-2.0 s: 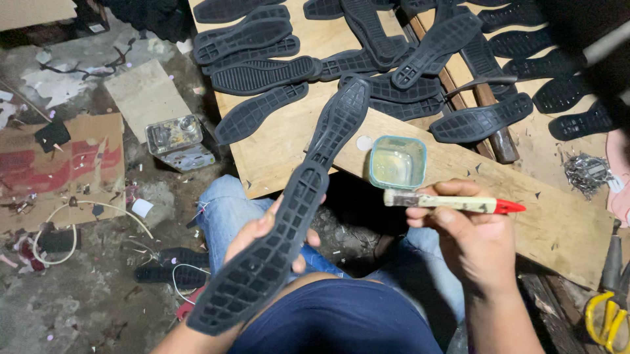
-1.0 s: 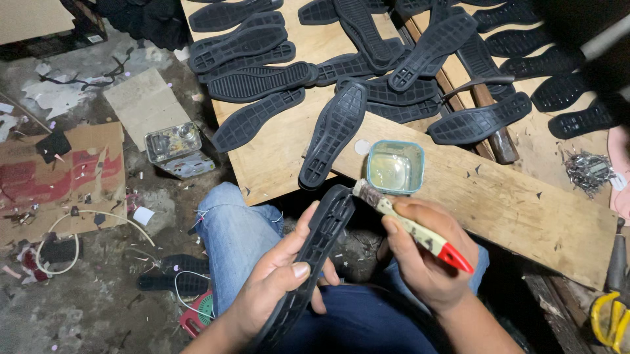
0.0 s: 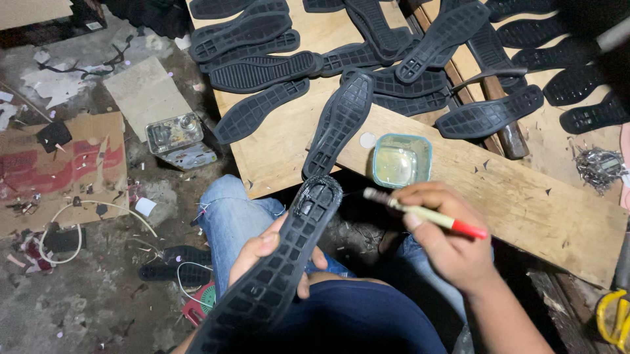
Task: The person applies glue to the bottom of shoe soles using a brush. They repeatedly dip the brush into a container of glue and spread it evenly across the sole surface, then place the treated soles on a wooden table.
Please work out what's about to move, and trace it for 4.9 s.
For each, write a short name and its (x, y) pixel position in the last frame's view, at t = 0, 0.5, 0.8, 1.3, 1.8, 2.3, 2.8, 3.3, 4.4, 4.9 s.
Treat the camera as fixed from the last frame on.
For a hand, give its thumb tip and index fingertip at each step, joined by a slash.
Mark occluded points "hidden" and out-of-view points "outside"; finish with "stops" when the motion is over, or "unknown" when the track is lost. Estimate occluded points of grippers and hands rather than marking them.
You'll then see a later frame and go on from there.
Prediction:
glue brush with red-tipped cream handle: (425, 213) (405, 158) (437, 174) (433, 233) (410, 252) (392, 275) (451, 209) (422, 208) (428, 151) (409, 247)
black rubber shoe sole: (274, 270) (265, 262) (274, 261) (296, 266) (299, 266) (299, 265) (300, 272) (295, 267) (278, 240) (309, 233)
left hand: (271, 234)/(316, 205) (241, 241)/(297, 200) (255, 249)/(310, 191) (273, 282)/(335, 201) (274, 281)/(335, 196) (279, 277)/(328, 194) (281, 278)/(339, 205) (277, 266)/(334, 198) (255, 226)/(296, 189) (265, 241)/(342, 195)
right hand: (409, 217)/(406, 205) (394, 170)/(397, 161) (431, 184)/(434, 170) (411, 236)/(413, 222) (388, 255)/(394, 240) (369, 277)/(374, 261) (426, 212)/(433, 197) (397, 209)/(403, 194) (417, 156)/(422, 145) (394, 260)/(391, 244)

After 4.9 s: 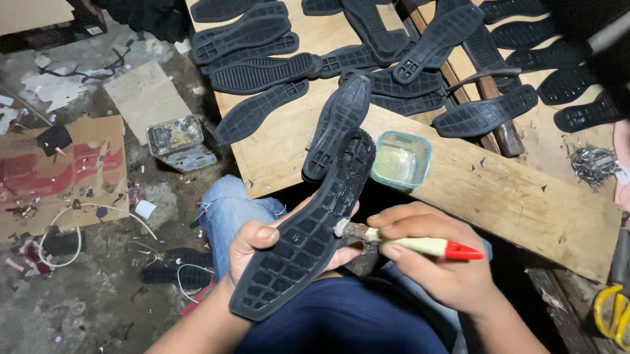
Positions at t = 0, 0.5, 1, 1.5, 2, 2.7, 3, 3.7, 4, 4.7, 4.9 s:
glue brush with red-tipped cream handle: (408, 242) (412, 235) (397, 280) (389, 284) (404, 280) (412, 155) (432, 152) (401, 246) (396, 235) (396, 292) (477, 232)
black rubber shoe sole: (310, 228) (317, 226) (314, 201) (317, 196) (325, 171) (308, 185) (304, 182) (342, 163) (349, 170) (333, 170) (322, 168)
left hand: (267, 235)/(342, 192) (272, 240)/(343, 182) (278, 213)/(332, 157) (282, 202)/(329, 146) (289, 190)/(326, 126) (271, 189)/(314, 143) (270, 174)/(315, 147) (323, 164)/(328, 118) (325, 165)/(341, 123) (301, 156)/(332, 113) (279, 177)/(318, 114)
right hand: (394, 255)/(390, 239) (392, 242)/(395, 226) (376, 284)/(374, 269) (368, 286)/(367, 269) (379, 264)/(384, 249) (397, 165)/(402, 155) (420, 155)/(425, 142) (378, 246)/(382, 232) (374, 241)/(374, 225) (379, 299)/(371, 281) (442, 227)/(441, 209)

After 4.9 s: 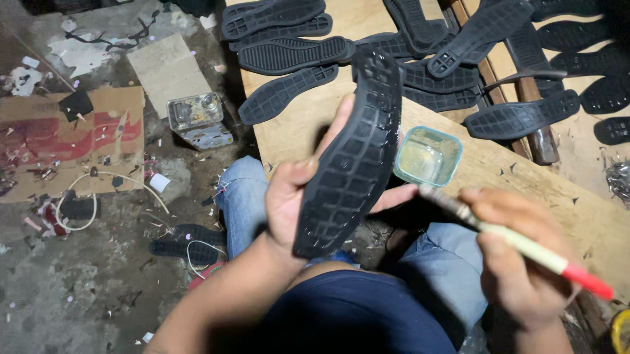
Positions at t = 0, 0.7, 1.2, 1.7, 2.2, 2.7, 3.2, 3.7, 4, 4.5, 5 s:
glue brush with red-tipped cream handle: (512, 239) (454, 152) (452, 196) (464, 201) (429, 243) (412, 284) (486, 217) (464, 213) (488, 214) (453, 217) (429, 247)
black rubber shoe sole: (354, 157) (324, 174) (337, 168) (368, 183) (373, 172) (372, 175) (376, 194) (376, 203) (347, 216) (338, 229) (334, 232)
left hand: (310, 163)/(355, 100) (268, 143)/(340, 119) (308, 144)/(343, 115) (329, 159)/(378, 131) (328, 156)/(365, 118) (319, 147)/(375, 119) (317, 168)/(401, 139) (319, 177)/(397, 148) (304, 168)/(390, 169) (305, 187)/(381, 188) (311, 203)/(375, 196)
right hand: (473, 230)/(474, 212) (440, 159)/(446, 147) (438, 200)/(434, 192) (458, 200)/(451, 186) (408, 238)/(409, 225) (384, 273)/(394, 257) (461, 208)/(475, 193) (438, 205)/(448, 191) (464, 210)/(481, 192) (426, 223)/(430, 199) (407, 241)/(410, 224)

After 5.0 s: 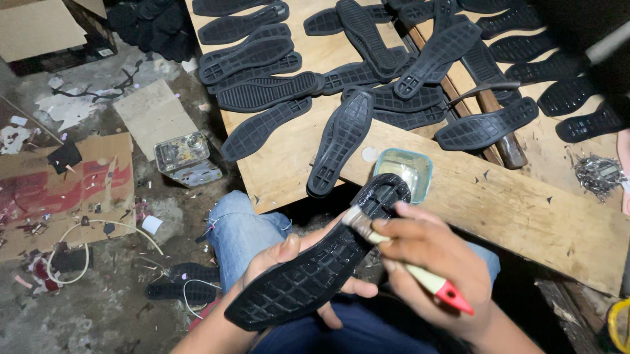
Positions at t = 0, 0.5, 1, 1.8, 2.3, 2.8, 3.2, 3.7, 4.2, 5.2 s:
glue brush with red-tipped cream handle: (408, 264) (367, 287) (346, 294) (389, 214) (396, 213) (427, 201) (393, 255) (432, 202) (466, 192) (385, 304)
black rubber shoe sole: (320, 258) (326, 236) (331, 197) (330, 201) (328, 224) (308, 248) (304, 257) (300, 262) (297, 257) (311, 206)
left hand: (293, 233)/(357, 217) (293, 207)/(350, 184) (263, 170)/(328, 140) (277, 171)/(336, 143) (291, 191)/(346, 170) (269, 222)/(332, 203) (268, 229)/(329, 213) (265, 237)/(325, 216) (258, 229)/(321, 209) (255, 174)/(316, 148)
right hand: (387, 260)/(387, 244) (352, 283)/(352, 269) (328, 295)/(327, 280) (363, 218)/(366, 210) (372, 212)/(374, 201) (402, 216)/(405, 204) (376, 252)/(379, 240) (417, 201)/(422, 189) (437, 192)/(440, 185) (360, 296)/(359, 285)

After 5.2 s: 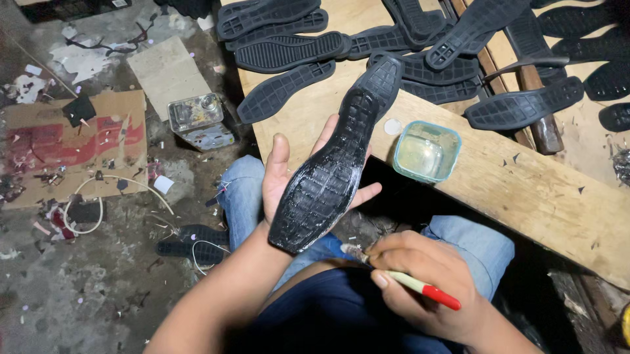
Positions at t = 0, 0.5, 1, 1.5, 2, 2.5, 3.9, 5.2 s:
glue brush with red-tipped cream handle: (402, 278) (403, 279) (372, 312) (450, 276) (501, 201) (485, 173) (502, 174) hidden
black rubber shoe sole: (329, 175) (345, 146) (356, 145) (338, 198) (322, 221) (297, 219) (401, 156) (464, 130)
left hand: (274, 136)/(340, 115) (295, 107)/(354, 81) (309, 108)/(362, 83) (292, 162)/(372, 156) (278, 187)/(352, 186) (249, 189)/(325, 169) (349, 145)/(368, 76) (357, 140)/(370, 120)
right hand: (375, 269)/(376, 257) (373, 269)/(378, 251) (348, 295)/(348, 279) (412, 276)/(420, 250) (481, 199)/(480, 181) (477, 166)/(493, 157) (488, 205)/(394, 190) outside/(517, 129)

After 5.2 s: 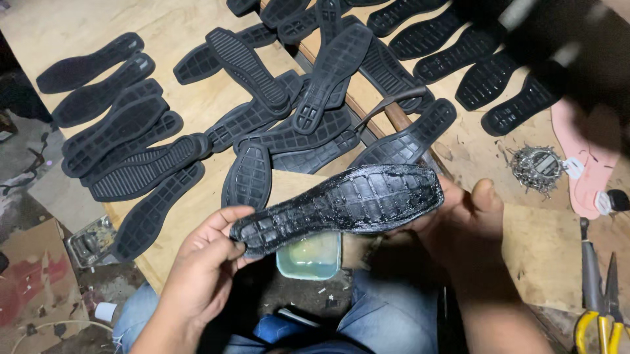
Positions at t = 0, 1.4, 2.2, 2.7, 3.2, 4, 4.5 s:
glue brush with red-tipped cream handle: hidden hidden (393, 226) (409, 219) (404, 286) (397, 277) (400, 275)
black rubber shoe sole: (247, 185) (263, 194) (248, 192) (241, 212) stops
left hand: (241, 245)/(252, 212) (285, 218)/(264, 176) (268, 210)/(256, 191) (247, 262)/(226, 235) (234, 277)/(204, 249) (233, 275)/(205, 248) (229, 274)/(207, 252)
right hand: (489, 185)/(390, 188) outside (402, 218)/(419, 210) (408, 208)/(413, 199) (412, 279)/(403, 265) (407, 270)/(396, 260) (412, 267)/(401, 259)

